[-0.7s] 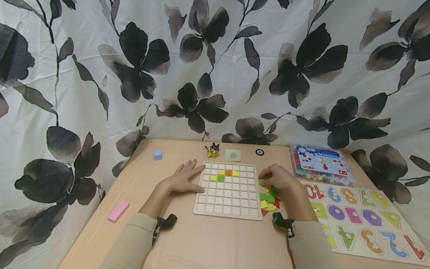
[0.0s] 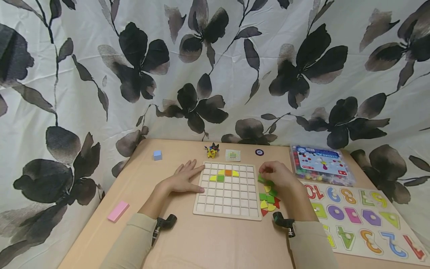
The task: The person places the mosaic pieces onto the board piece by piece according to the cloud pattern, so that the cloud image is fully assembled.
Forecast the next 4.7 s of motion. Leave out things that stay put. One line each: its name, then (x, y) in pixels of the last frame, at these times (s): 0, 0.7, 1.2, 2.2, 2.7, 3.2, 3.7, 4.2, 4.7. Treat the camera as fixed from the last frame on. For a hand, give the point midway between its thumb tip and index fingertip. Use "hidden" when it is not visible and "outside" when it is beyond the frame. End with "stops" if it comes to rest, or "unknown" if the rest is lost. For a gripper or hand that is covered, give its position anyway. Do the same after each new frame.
green square tile: (262, 179) (250, 166) (237, 167) (228, 177) stops
right hand: (260, 175) (250, 166) (238, 167) (227, 178) (226, 179) (228, 177) (240, 167) (255, 164) (267, 171)

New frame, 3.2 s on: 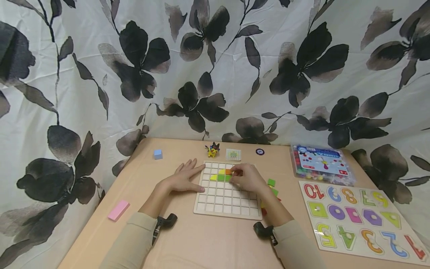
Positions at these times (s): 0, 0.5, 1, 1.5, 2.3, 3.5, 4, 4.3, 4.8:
green square tile: (271, 182) (271, 182) (271, 182) (271, 182) (271, 182) (272, 177) (267, 170) (258, 169) (245, 173)
right hand: (229, 176) (240, 166) (256, 163) (268, 170) (269, 183) (272, 176) (268, 169) (258, 171) (245, 174)

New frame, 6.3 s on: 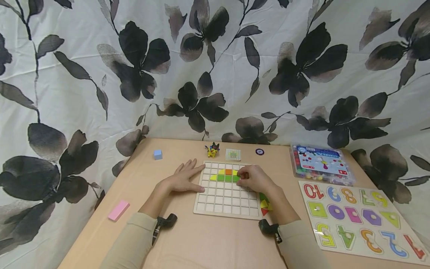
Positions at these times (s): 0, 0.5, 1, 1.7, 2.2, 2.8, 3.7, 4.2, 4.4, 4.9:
yellow mosaic piece: (268, 188) (268, 188) (268, 188) (267, 188) (267, 186) (262, 181) (247, 174) (243, 178) stops
right hand: (235, 181) (242, 172) (257, 172) (265, 187) (264, 189) (260, 183) (247, 172) (241, 176) (241, 177) (240, 180)

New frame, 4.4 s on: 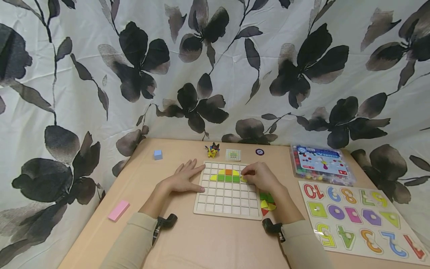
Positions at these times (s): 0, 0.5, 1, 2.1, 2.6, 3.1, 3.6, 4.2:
yellow mosaic piece: (271, 207) (271, 207) (271, 207) (270, 207) (272, 209) (272, 210) (257, 198) (231, 182)
right hand: (241, 177) (240, 180) (244, 176) (270, 209) (272, 212) (272, 212) (257, 200) (229, 182)

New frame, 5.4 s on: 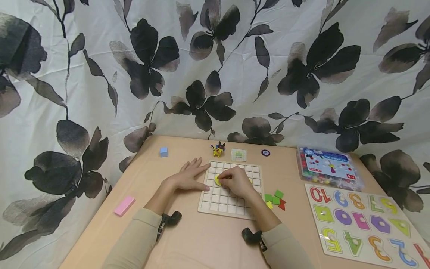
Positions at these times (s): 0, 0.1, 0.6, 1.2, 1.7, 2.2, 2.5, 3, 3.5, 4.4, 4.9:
right hand: (216, 181) (216, 181) (216, 182) (215, 182) (216, 184) (225, 174) (240, 172) (262, 175) (276, 187) (277, 195) (278, 193)

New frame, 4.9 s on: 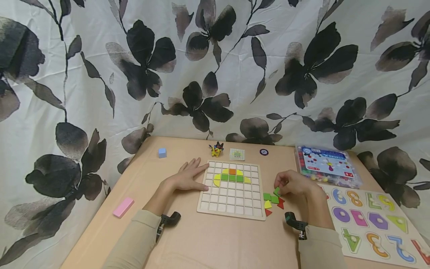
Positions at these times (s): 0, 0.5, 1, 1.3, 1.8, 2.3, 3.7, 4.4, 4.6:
green square tile: (277, 191) (271, 182) (253, 177) (246, 177) (232, 177) (225, 181) stops
right hand: (276, 192) (273, 182) (253, 179) (245, 179) (232, 179) (223, 184) (230, 176) (254, 168) (260, 170)

